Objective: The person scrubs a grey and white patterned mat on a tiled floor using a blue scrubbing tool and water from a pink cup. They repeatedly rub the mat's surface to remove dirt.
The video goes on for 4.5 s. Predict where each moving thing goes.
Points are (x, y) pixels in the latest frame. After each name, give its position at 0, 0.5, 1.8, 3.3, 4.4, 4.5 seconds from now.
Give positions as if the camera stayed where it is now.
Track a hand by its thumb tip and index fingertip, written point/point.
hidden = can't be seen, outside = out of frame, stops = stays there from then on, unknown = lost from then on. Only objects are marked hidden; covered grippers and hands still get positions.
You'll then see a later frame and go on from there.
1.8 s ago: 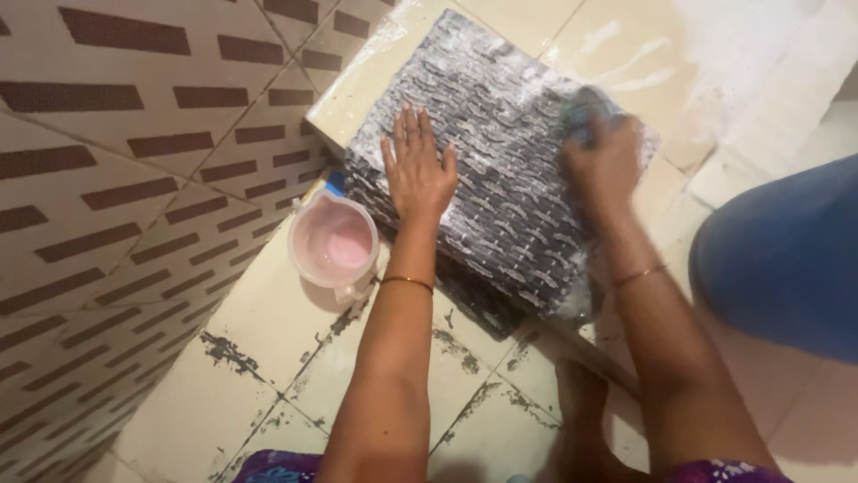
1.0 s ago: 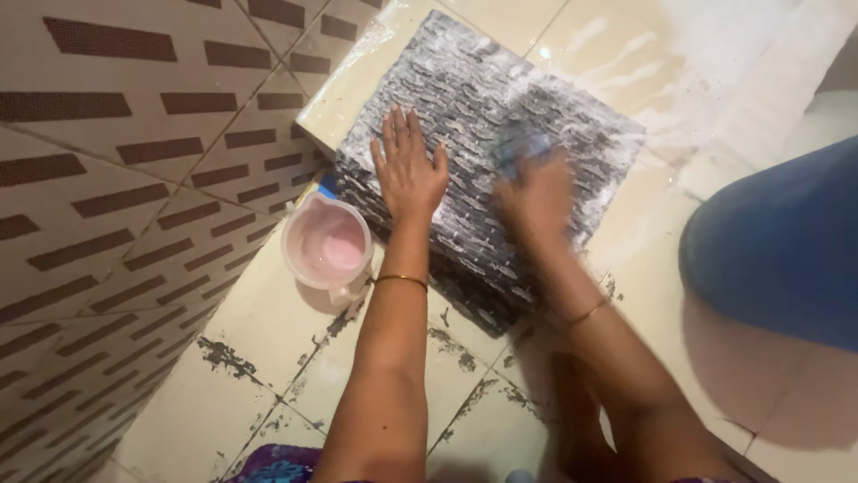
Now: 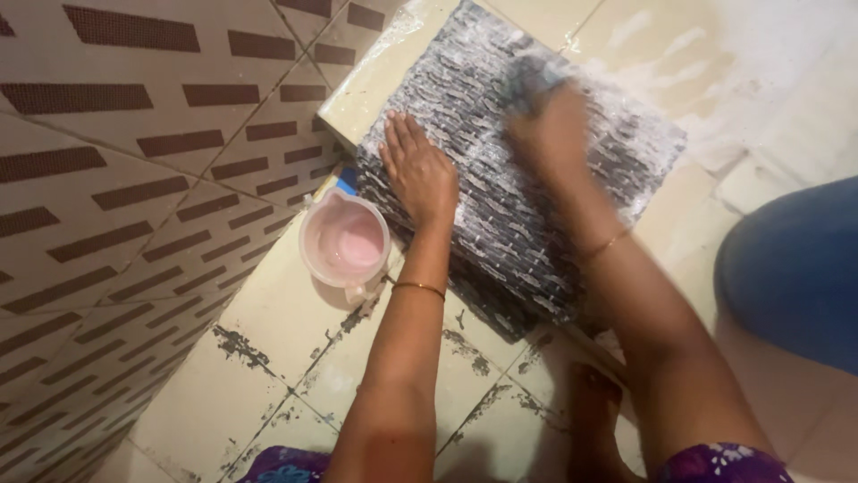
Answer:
grey and white patterned mat: (509, 166) (518, 169) (524, 142) (501, 160) stops
blue scrubbing brush: (534, 86) (461, 81) (431, 40) (505, 119) (590, 131) (647, 119)
right hand: (514, 111)/(524, 72) (455, 113)/(457, 77) (420, 65)/(428, 32) (490, 150)/(499, 108) (563, 155)/(580, 115) (618, 128)/(652, 94)

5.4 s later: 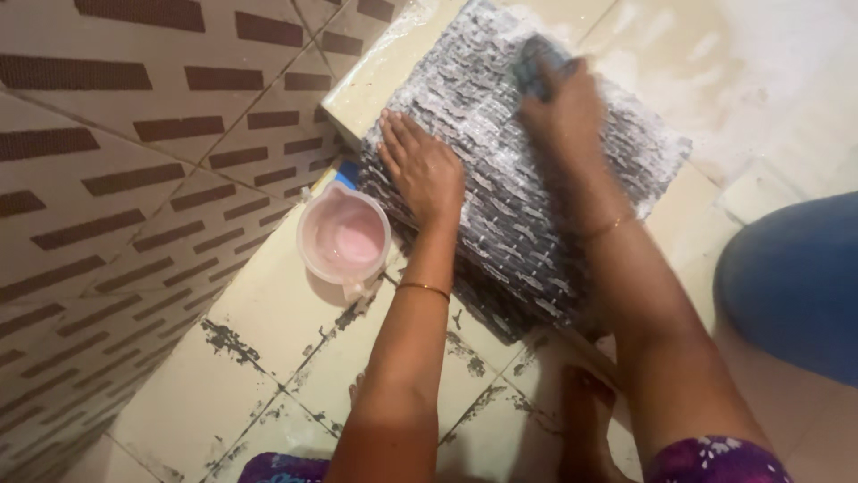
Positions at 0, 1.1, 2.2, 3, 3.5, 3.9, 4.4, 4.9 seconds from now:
grey and white patterned mat: (517, 164) (530, 146) (517, 186) (515, 180) (526, 311) (563, 303) (604, 281) (628, 106)
blue scrubbing brush: (543, 70) (422, 62) (685, 224) (718, 274) stops
left hand: (437, 138)/(398, 114) (438, 137)/(401, 110) (472, 175)/(445, 141) (421, 186)/(386, 160) (560, 214)/(560, 169) (501, 212)/(513, 144) (421, 201)/(431, 184) outside
right hand: (524, 99)/(543, 60) (423, 97)/(418, 57) (650, 230)/(686, 204) (620, 151)/(653, 140) (582, 220)/(592, 211) (691, 191)/(686, 156) outside outside

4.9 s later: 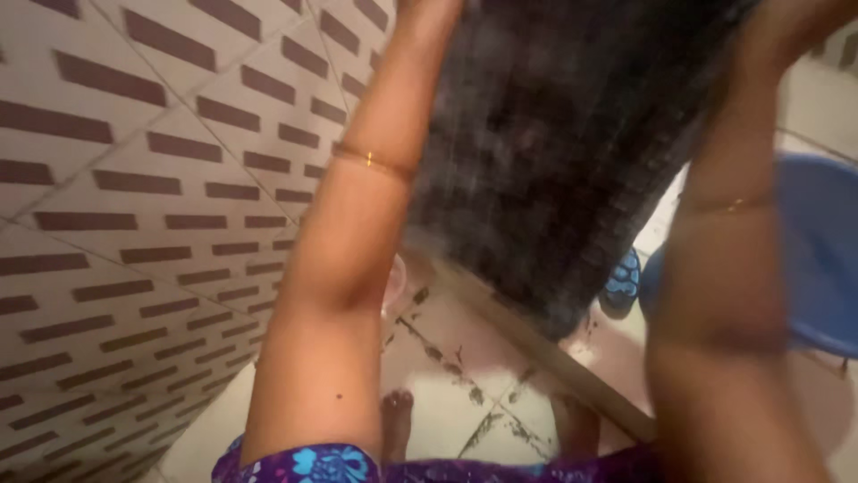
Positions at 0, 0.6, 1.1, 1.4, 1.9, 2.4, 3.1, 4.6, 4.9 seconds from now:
grey and white patterned mat: (556, 148) (538, 144) (528, 163) (520, 184) (514, 176) (517, 176) (522, 179) (519, 175) (505, 190)
pink plastic cup: (393, 283) (393, 283) (393, 283) (393, 283) (393, 283) (393, 283) (344, 275) (354, 262) (354, 262)
left hand: (438, 51)/(427, 46) (417, 181)/(419, 180) (408, 210)/(408, 215) (397, 219)/(398, 223) (494, 219)/(482, 189) (484, 230)/(468, 198) (372, 287)/(365, 264) (493, 232)/(472, 199) (483, 237)/(460, 207)
right hand: (692, 65)/(709, 49) (569, 245)/(561, 231) (545, 292)/(531, 279) (506, 318)/(488, 304) (516, 229)/(542, 204) (512, 227)/(541, 202) (524, 239)/(550, 209) (496, 263)/(528, 229) (573, 234)/(615, 220)

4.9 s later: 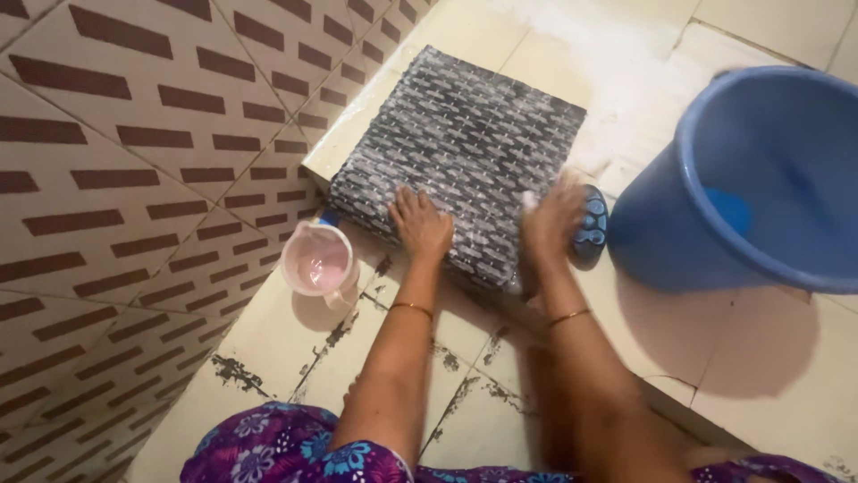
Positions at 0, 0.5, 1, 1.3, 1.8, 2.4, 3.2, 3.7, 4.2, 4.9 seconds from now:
grey and white patterned mat: (459, 164) (463, 162) (448, 172) (454, 174) (450, 169) (448, 160) (448, 150) stops
blue scrubbing brush: (590, 223) (583, 208) (456, 211) (547, 144) (543, 128) (463, 138) (470, 69) (429, 71) (396, 74) (425, 88)
left hand: (444, 213)/(418, 187) (459, 201)/(428, 172) (430, 184)/(401, 167) (435, 179)/(406, 159) (424, 176)/(399, 160) (413, 180)/(391, 160) (415, 175)/(386, 160) stops
right hand: (528, 197)/(565, 179) (556, 209)/(586, 176) (440, 227)/(447, 188) (521, 158)/(534, 123) (526, 137)/(536, 103) (451, 156)/(446, 128) (451, 89)/(452, 63) (412, 92)/(417, 63) (390, 101)/(389, 75) (426, 113)/(419, 94)

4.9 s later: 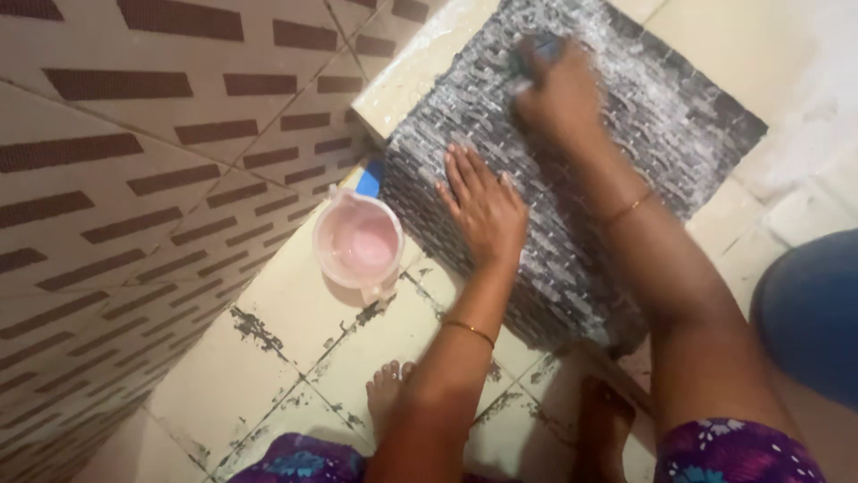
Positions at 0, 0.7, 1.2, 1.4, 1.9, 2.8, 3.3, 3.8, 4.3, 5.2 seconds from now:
blue scrubbing brush: (539, 59) (681, 65) (733, 94) (562, 147) (592, 161) (714, 124) (704, 80) (661, 41) (590, 33) (419, 125)
right hand: (529, 93)/(524, 63) (642, 76)/(673, 39) (693, 98)/(736, 64) (539, 166)/(554, 121) (567, 181)/(583, 139) (671, 130)/(713, 93) (653, 94)/(674, 58) (631, 52)/(665, 10) (577, 56)/(575, 27) (422, 147)/(411, 107)

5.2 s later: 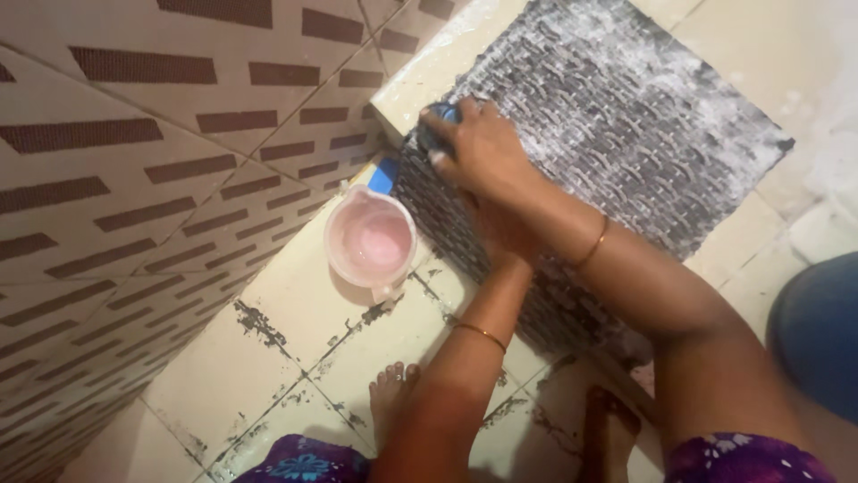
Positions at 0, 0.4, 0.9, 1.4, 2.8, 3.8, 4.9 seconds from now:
grey and white patterned mat: (590, 164) (581, 161) (580, 166) (570, 167) (566, 173) stops
blue scrubbing brush: (442, 129) (511, 48) (604, 48) (670, 77) (685, 188) (705, 103) (633, 71)
left hand: (522, 182)/(490, 149) (524, 179)/(490, 148) (526, 180)/(490, 151) (522, 179)/(486, 149) (516, 176)/(481, 146) (517, 173)/(485, 145) (538, 137)/(500, 96)
right hand: (444, 152)/(435, 110) (498, 71)/(502, 33) (583, 70)/(599, 24) (637, 95)/(667, 50) (653, 202)/(683, 161) (658, 116)/(681, 78) (596, 97)/(634, 40)

